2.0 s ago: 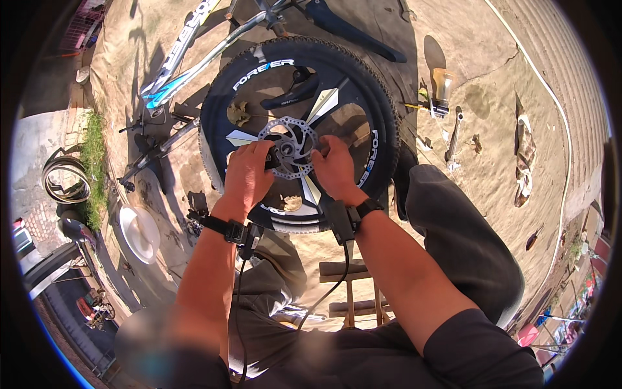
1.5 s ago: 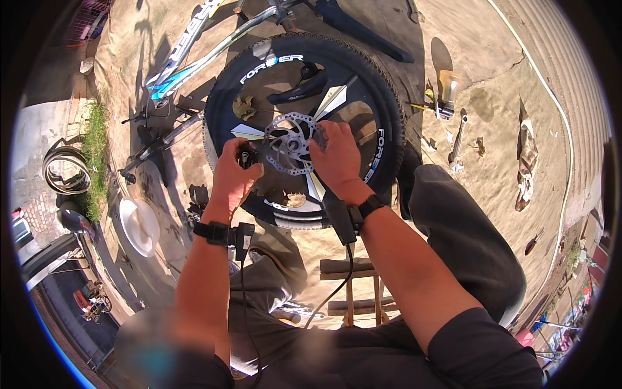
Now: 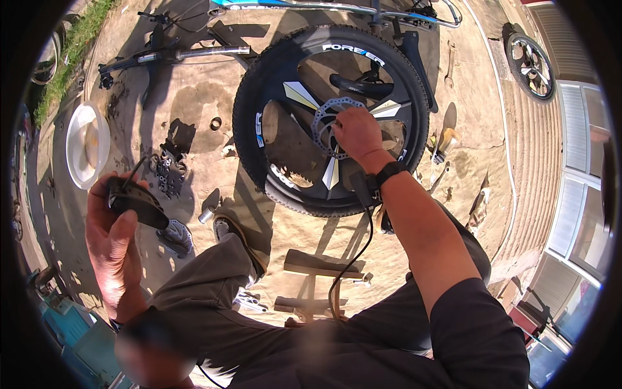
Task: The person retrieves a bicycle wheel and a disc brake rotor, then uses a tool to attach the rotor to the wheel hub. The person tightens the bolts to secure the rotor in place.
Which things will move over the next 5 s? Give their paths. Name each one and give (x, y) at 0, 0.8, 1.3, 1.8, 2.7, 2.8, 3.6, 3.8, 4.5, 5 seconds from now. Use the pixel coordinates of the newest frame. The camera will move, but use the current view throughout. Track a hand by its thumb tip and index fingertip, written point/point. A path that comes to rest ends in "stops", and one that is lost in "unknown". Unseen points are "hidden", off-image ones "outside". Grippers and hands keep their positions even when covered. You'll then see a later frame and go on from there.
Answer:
black folding hex key multi-tool: (136, 201) (135, 200) (138, 193) (245, 214) (272, 200) (272, 200) (302, 205) (301, 209) (342, 236) (446, 228)
left hand: (130, 213)/(118, 173) (127, 211)/(116, 170) (133, 201)/(122, 167) (192, 208)/(187, 195) (186, 205)/(185, 205) (190, 205)/(188, 205) (193, 198)/(192, 200) (193, 198)/(192, 199) (134, 180)/(136, 171) (393, 266)/(397, 237)
right hand: (336, 128)/(339, 123) (336, 126)/(340, 121) (306, 128)/(315, 116) (235, 238)/(227, 214) (263, 217)/(263, 198) (264, 217)/(264, 198) (290, 223)/(296, 189) (289, 228)/(295, 193) (322, 260)/(332, 209) (431, 261)/(443, 209)

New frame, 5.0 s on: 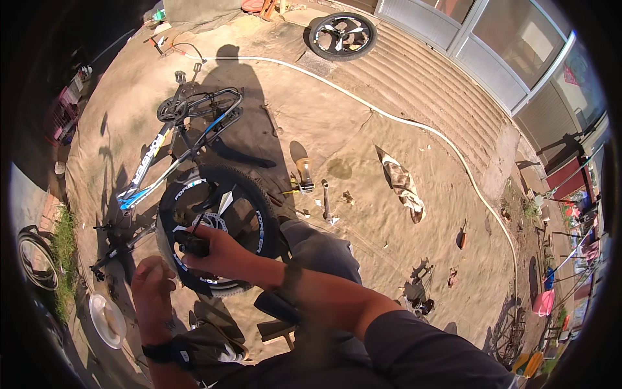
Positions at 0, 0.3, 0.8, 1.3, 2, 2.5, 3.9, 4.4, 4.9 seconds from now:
black folding hex key multi-tool: (191, 243) (200, 240) (201, 252) (203, 256) (201, 257) (201, 259) (193, 270) stops
small metal rotor bolt: hidden hidden (192, 263) (196, 265) (196, 266) hidden (206, 255) stops
left hand: (159, 268)/(161, 259) (180, 251)/(180, 244) (190, 268)/(188, 262) (195, 268)/(191, 260) (196, 268)/(194, 256) (194, 272)/(192, 255) (179, 264)/(191, 256) stops
right hand: (188, 261)/(183, 238) (197, 255)/(191, 231) (196, 266)/(193, 244) (198, 270)/(192, 247) (199, 271)/(193, 250) (205, 274)/(202, 256) (207, 254)/(203, 247) (206, 256)/(205, 250) (207, 259)/(205, 252)

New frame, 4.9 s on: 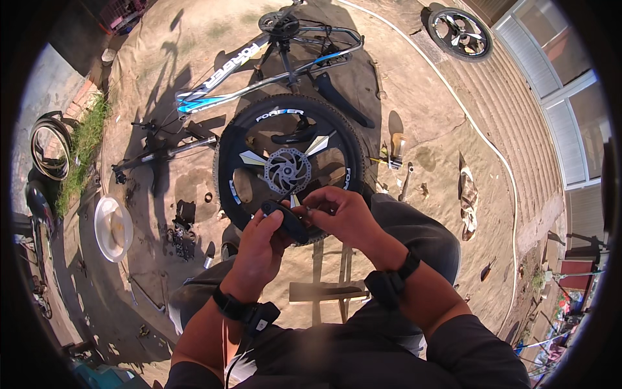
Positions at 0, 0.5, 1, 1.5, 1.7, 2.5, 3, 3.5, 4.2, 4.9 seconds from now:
black folding hex key multi-tool: (288, 221) (286, 220) (275, 216) (298, 229) (299, 229) (298, 229) (306, 228) (303, 236) (298, 236) (297, 238)
small metal rotor bolt: (307, 210) (307, 209) (312, 200) (318, 189) (316, 192) (317, 196) (324, 201) (329, 196) (318, 211) (317, 207)
left hand: (276, 212)/(287, 202) (275, 211)/(286, 201) (265, 209)/(274, 200) (296, 225)/(296, 209) (297, 226)/(295, 208) (294, 219)/(303, 211) (307, 224)/(305, 212) (303, 230)/(303, 220) (295, 227)/(301, 218) (293, 228)/(301, 220)
right hand: (308, 212)/(305, 203) (309, 211)/(306, 202) (320, 194)/(319, 187) (328, 187)/(323, 181) (327, 189)/(320, 182) (323, 197)/(316, 187) (328, 204)/(322, 195) (334, 196)/(331, 188) (323, 209)/(318, 199) (320, 210)/(315, 203)

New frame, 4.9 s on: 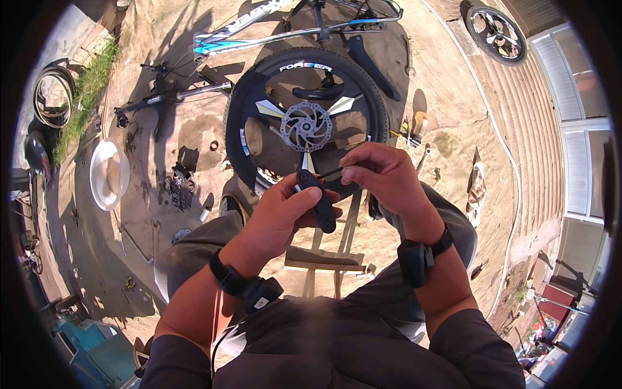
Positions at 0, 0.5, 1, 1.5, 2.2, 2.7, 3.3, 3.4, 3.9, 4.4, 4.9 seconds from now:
black folding hex key multi-tool: (317, 199) (315, 197) (299, 168) (291, 145) (290, 142) (291, 140) (295, 134) (295, 133) (295, 134) (301, 132) (308, 128)
small metal rotor bolt: (343, 168) (342, 163) (330, 145) hidden hidden hidden hidden hidden hidden hidden hidden
left hand: (316, 187)/(323, 180) (313, 189)/(322, 179) (301, 162)/(300, 153) (294, 141)/(289, 137) (298, 139)/(288, 134) (302, 140)/(291, 137) (307, 136)/(293, 137) (307, 136)/(292, 136) (307, 135)/(291, 136) (312, 139)/(295, 129) (304, 140)/(310, 117)
right hand: (346, 172)/(342, 163) (340, 172)/(334, 152) (338, 145)/(334, 141) (324, 145)/(328, 143) (320, 138)/(320, 138) stops

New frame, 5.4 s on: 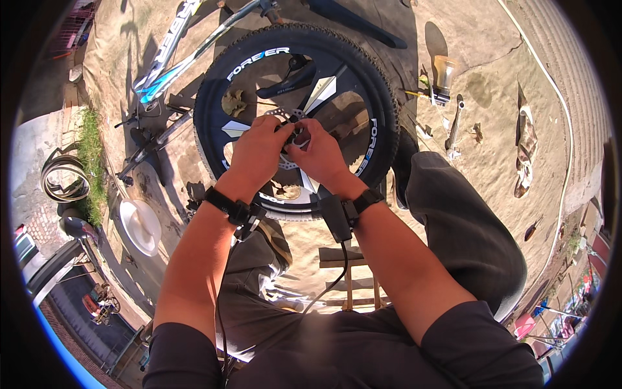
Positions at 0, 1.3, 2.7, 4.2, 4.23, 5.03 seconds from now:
black folding hex key multi-tool: (294, 134) (303, 127) (294, 136) (285, 140) (285, 140) (275, 128)
left hand: (277, 145)/(289, 129) (290, 146)/(291, 118) (275, 146)/(290, 122) (298, 151)/(273, 142) (299, 152)/(274, 140) (268, 140)/(249, 116)
right hand: (290, 147)/(302, 123) (304, 137)/(306, 117) (288, 148)/(292, 132) (294, 158)/(296, 149) (292, 160)/(293, 151) (291, 133)/(290, 128)

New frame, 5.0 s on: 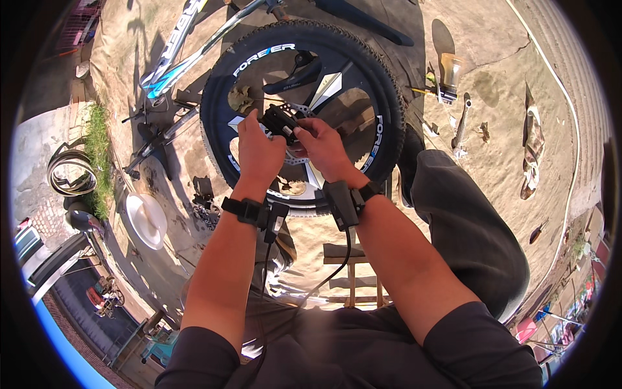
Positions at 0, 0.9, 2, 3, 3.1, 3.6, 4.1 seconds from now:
black folding hex key multi-tool: (280, 124) (308, 136) (227, 178) (152, 226) (151, 228) (149, 235) (150, 240)
left hand: (273, 136)/(254, 112) (293, 147)/(306, 119) (241, 185)/(225, 166) (140, 225)/(146, 213) (139, 228)/(145, 214) (137, 236)/(142, 222) (139, 243)/(145, 229)
right hand: (296, 129)/(296, 124) (311, 134)/(310, 123) (303, 131)/(301, 125) (311, 122)/(308, 116) (310, 122)/(307, 115) (312, 120)/(312, 112) (254, 129)/(253, 107)

